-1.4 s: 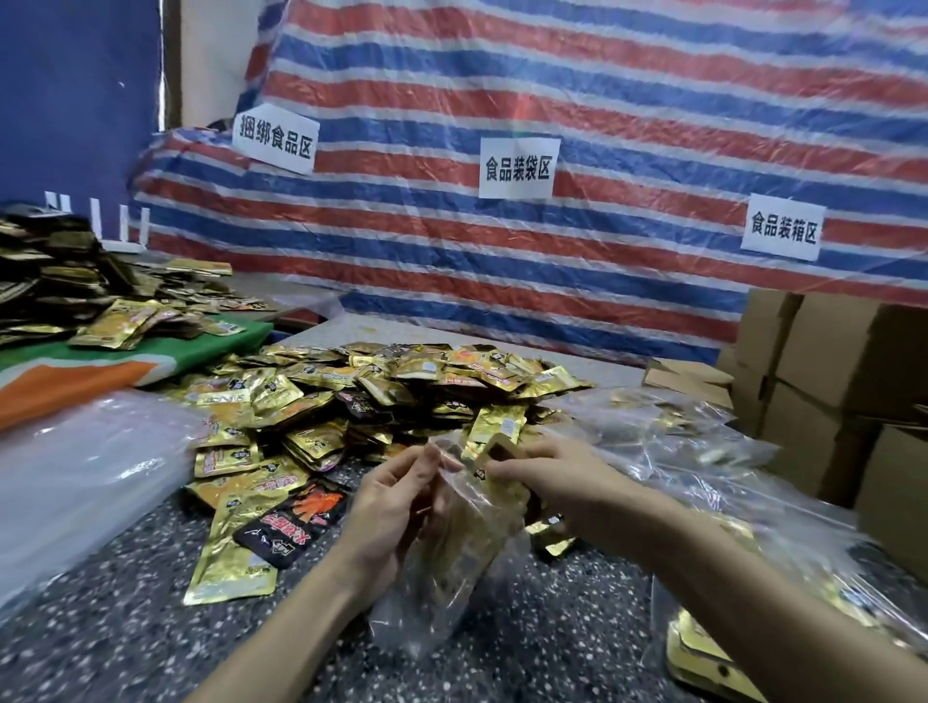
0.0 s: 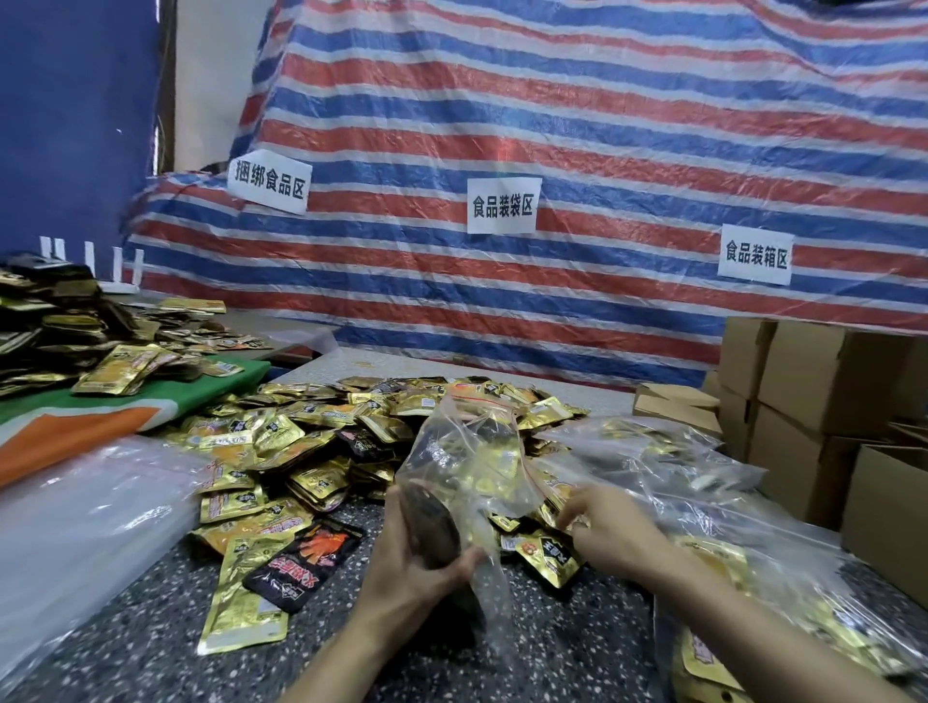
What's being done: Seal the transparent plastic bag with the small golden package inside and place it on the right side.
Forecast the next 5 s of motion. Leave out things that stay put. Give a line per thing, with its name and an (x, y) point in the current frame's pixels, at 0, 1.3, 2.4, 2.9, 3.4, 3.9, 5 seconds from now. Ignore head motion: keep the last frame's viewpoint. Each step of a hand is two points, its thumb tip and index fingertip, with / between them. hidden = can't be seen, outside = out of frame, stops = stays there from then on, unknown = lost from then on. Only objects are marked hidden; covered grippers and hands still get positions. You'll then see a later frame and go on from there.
transparent zip bag: (461, 507) (464, 512) (458, 502) (478, 511) (490, 508) (518, 512) (525, 549)
bunch of golden snack packets: (438, 544) (440, 542) (440, 538) (467, 533) (484, 552) (515, 561) (533, 612)
small golden snack packet: (548, 500) (527, 384) (459, 472) (472, 511) (489, 541) (523, 552) (522, 603)
left hand: (496, 564)/(442, 499) (496, 558)/(444, 494) (493, 554)/(436, 486) (514, 597)/(474, 505) (506, 571)/(454, 518) (445, 449)/(456, 441) (444, 426)/(447, 430)
right hand: (590, 530)/(552, 527) (565, 373)/(581, 360) (501, 450)/(490, 421) (508, 418)/(503, 395) (542, 498)/(527, 414) (595, 463)/(599, 456) (615, 459)/(624, 460)

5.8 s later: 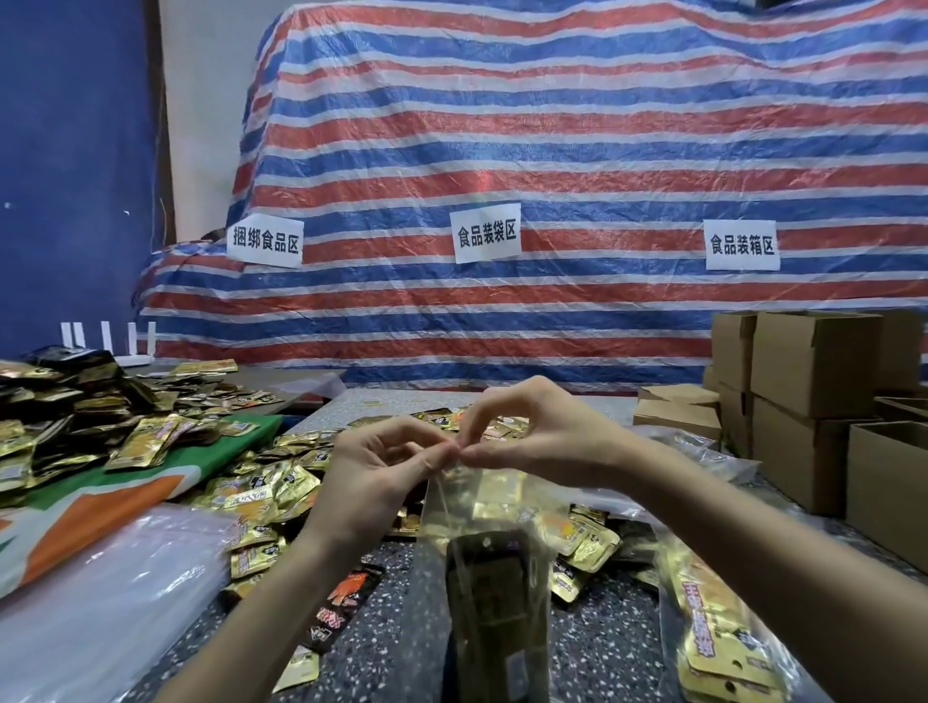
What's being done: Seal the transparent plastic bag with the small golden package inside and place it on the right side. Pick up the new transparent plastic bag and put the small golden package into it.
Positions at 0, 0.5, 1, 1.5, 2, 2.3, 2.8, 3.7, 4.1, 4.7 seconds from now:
transparent zip bag: (486, 580) (488, 585) (493, 583) (496, 579) (507, 579) (530, 585) (622, 593) (680, 462) (689, 469) (689, 469)
bunch of golden snack packets: (496, 620) (493, 629) (504, 634) (502, 634) (506, 629) (513, 636) (606, 636) hidden hidden hidden
small golden snack packet: (490, 612) (487, 622) (497, 629) (485, 628) (488, 623) (500, 632) (606, 632) hidden hidden hidden
left hand: (454, 451)/(457, 448) (457, 436)/(465, 455) (459, 441)/(471, 462) (437, 442)/(450, 456) (448, 441)/(461, 458) (506, 465)/(520, 476) (607, 458)/(617, 464) (590, 519)/(588, 492) (487, 564)/(490, 545) (210, 568)/(181, 554)
right hand: (458, 452)/(462, 450) (460, 442)/(463, 449) (504, 459)/(512, 466) (578, 482)/(586, 492) (619, 496)/(625, 507) (632, 598)/(620, 549) (596, 676)/(583, 609) (701, 463)/(709, 460) (528, 531)/(528, 539) (529, 550)/(529, 561)

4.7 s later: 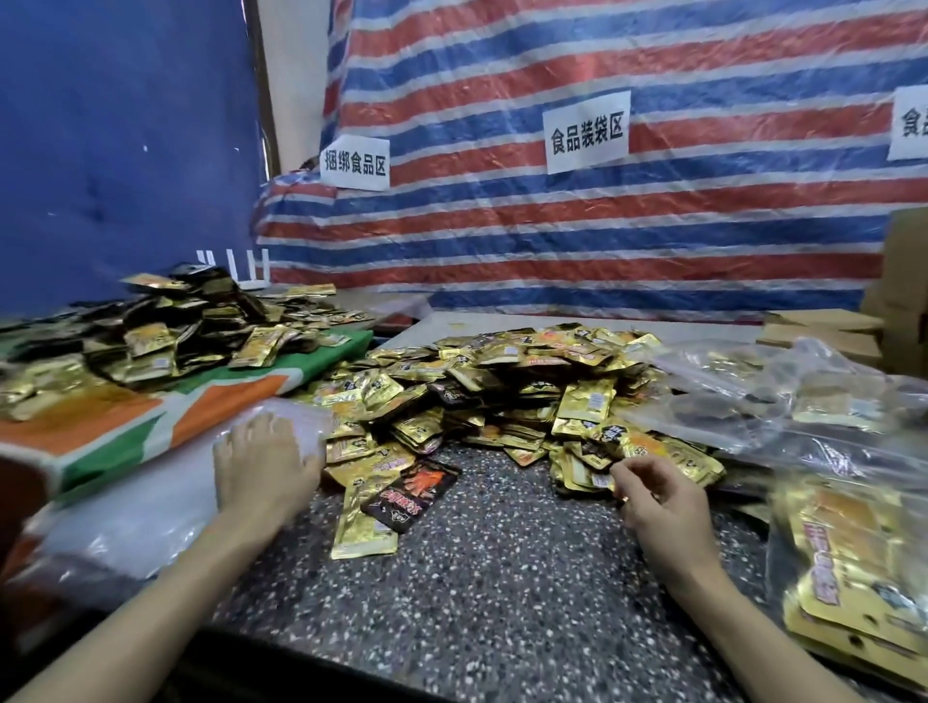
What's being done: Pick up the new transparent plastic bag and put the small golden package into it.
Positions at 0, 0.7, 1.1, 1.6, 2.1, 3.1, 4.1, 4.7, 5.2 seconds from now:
transparent zip bag: (188, 493) (278, 451) (555, 448) (591, 490) (588, 504) (545, 481) (480, 488) (490, 485) (540, 481)
bunch of golden snack packets: (674, 457) (674, 457) (674, 457) (674, 457) (674, 457) (659, 480) (604, 452) (625, 472) (585, 460)
left hand: (304, 450)/(282, 436) (316, 389)/(321, 408) (608, 498)/(617, 484) (586, 471)/(590, 501) (606, 515)/(586, 523) (536, 455)/(530, 476) (588, 492)/(549, 432) (559, 491)/(560, 419) (580, 470)/(573, 409)
right hand: (610, 466)/(608, 476) (608, 466)/(605, 480) (628, 444)/(599, 459) (596, 477)/(590, 494) (583, 486)/(600, 515) (638, 500)/(656, 457) (628, 474)/(618, 465) (639, 479)/(641, 466) (567, 440)/(579, 423)

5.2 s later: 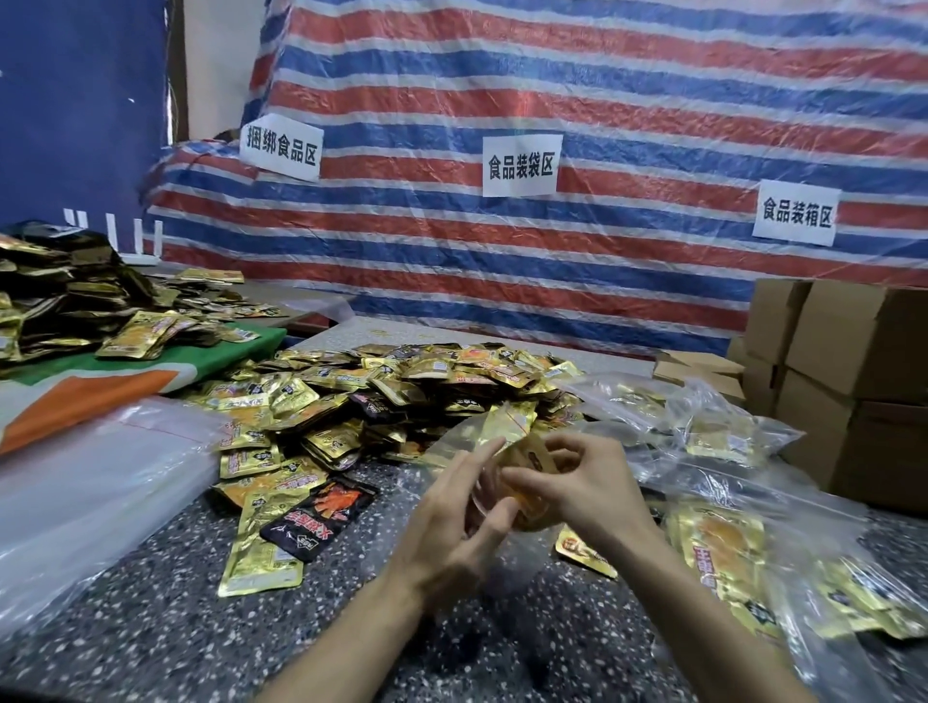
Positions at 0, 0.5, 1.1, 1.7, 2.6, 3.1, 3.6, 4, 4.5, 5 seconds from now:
transparent zip bag: (471, 507) (514, 480) (510, 478) (507, 495) (518, 511) (508, 525) (526, 516) (572, 557) (589, 524) (584, 545)
bunch of golden snack packets: (518, 486) (502, 511) (491, 551) (487, 560) (498, 575) (506, 577) (529, 583) (563, 622) (574, 596) (579, 617)
golden snack packets with orange picture: (583, 551) (583, 551) (598, 510) (616, 482) (557, 330) (571, 352) (548, 519) (615, 606) (667, 586) (641, 621)
left hand: (514, 497)/(507, 433) (492, 410)/(493, 425) (515, 387)/(525, 387) (510, 404)/(525, 411) (531, 435)/(525, 429) (456, 438)/(452, 434) (496, 404)/(486, 404) (498, 455)/(487, 441) (528, 406)/(526, 397) (500, 462)/(492, 452)
right hand: (501, 465)/(514, 448) (553, 378)/(549, 363) (592, 528)/(613, 533) (610, 471)/(624, 475) (542, 378)/(537, 363) (552, 403)/(553, 379) (560, 443)/(590, 450) (629, 460)/(664, 477) (665, 417)/(684, 445) (663, 447)/(645, 451)

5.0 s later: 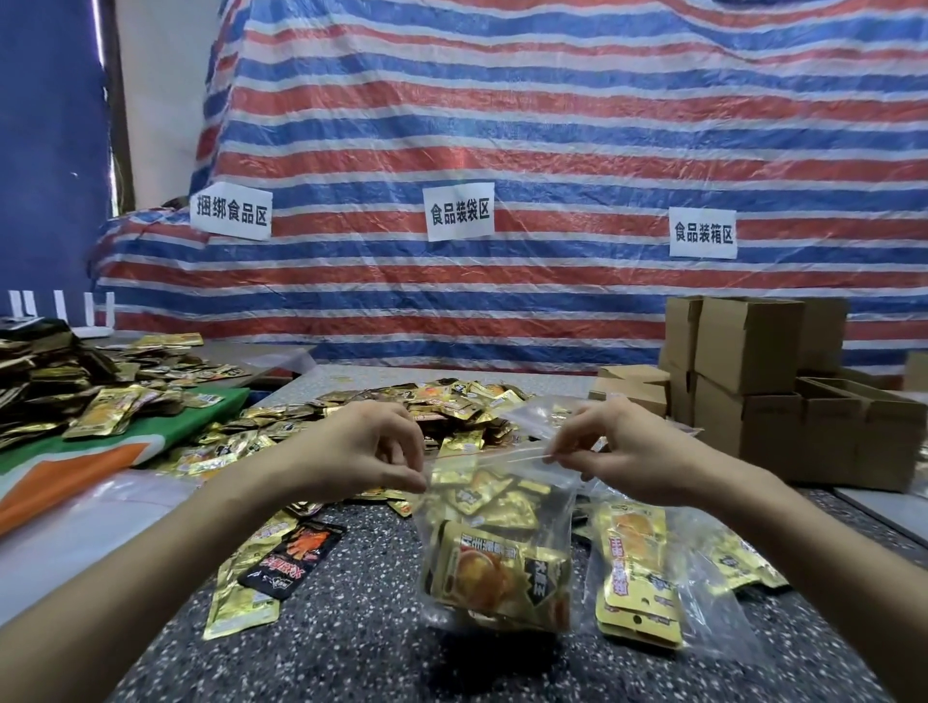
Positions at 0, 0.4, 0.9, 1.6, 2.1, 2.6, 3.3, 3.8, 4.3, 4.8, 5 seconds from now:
transparent zip bag: (497, 542) (497, 522) (501, 526) (503, 560) (500, 558) (505, 545) (511, 547) (513, 549) (519, 542) (580, 465) (604, 401)
bunch of golden snack packets: (493, 597) (488, 577) (492, 580) hidden hidden hidden hidden hidden hidden hidden hidden
golden snack packets with orange picture: (500, 577) (501, 551) (500, 560) (498, 577) (498, 578) (504, 576) (506, 580) (505, 582) (504, 575) (552, 487) (577, 413)
left hand: (428, 486)/(421, 480) (412, 448)/(418, 427) (425, 434)/(427, 442) (450, 444)/(451, 448) (448, 447)/(457, 459) (445, 445)/(451, 454) (439, 447)/(444, 455) (435, 451)/(443, 458) (445, 436)/(455, 446) (537, 428)/(541, 393) (531, 463)/(533, 416)
right hand: (553, 457)/(540, 462) (578, 439)/(569, 418) (571, 447)/(558, 430) (450, 444)/(451, 447) (454, 450)/(464, 460) (503, 459)/(514, 467) (572, 473)/(582, 485) (603, 486)/(608, 498) (581, 541)/(583, 517) (530, 534)/(542, 498) (584, 436)/(588, 442)

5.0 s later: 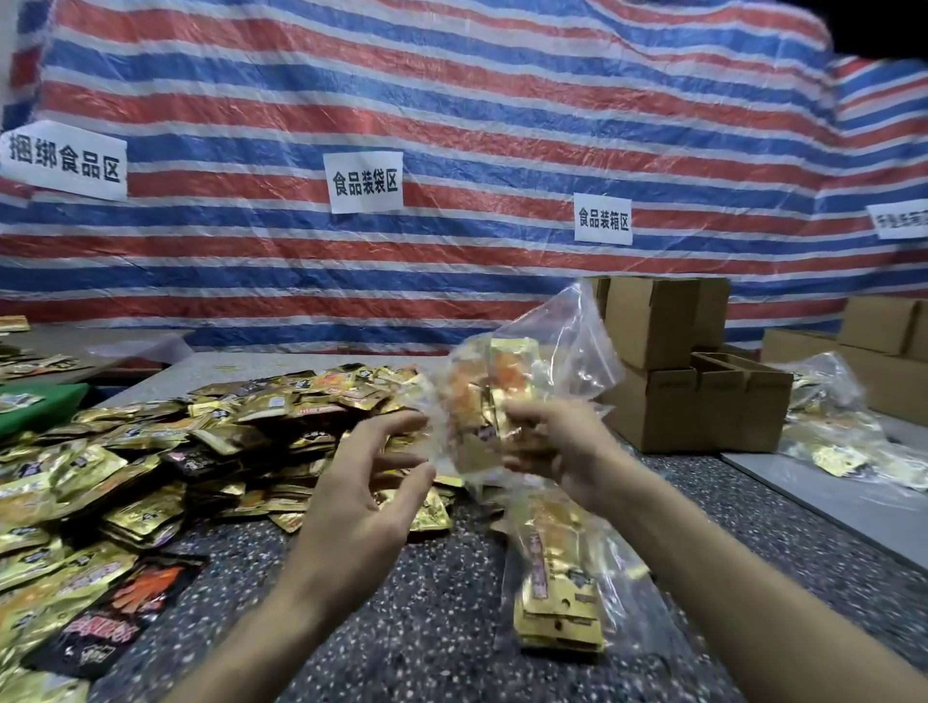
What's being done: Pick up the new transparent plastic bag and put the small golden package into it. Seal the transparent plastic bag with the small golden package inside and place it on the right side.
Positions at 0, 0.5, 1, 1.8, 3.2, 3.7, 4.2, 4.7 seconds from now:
transparent zip bag: (515, 384) (512, 401) (519, 412) stops
golden snack packets with orange picture: (486, 399) (495, 404) (512, 408) stops
transparent zip bag: hidden hidden hidden outside (343, 590) (339, 605) (330, 562) (370, 575)
left hand: (431, 463)/(432, 406) (431, 481)/(439, 451) (344, 521)/(348, 491) outside (362, 577)/(370, 595) (344, 573)/(334, 593) (285, 557)/(269, 584) (353, 496)/(348, 497)
right hand: (493, 424)/(498, 431) (520, 407)/(546, 410) (361, 478)/(372, 490) (355, 531)/(353, 543) (357, 539)/(365, 510) (346, 535)/(380, 546) (416, 502)/(408, 526) (445, 480)/(451, 515)

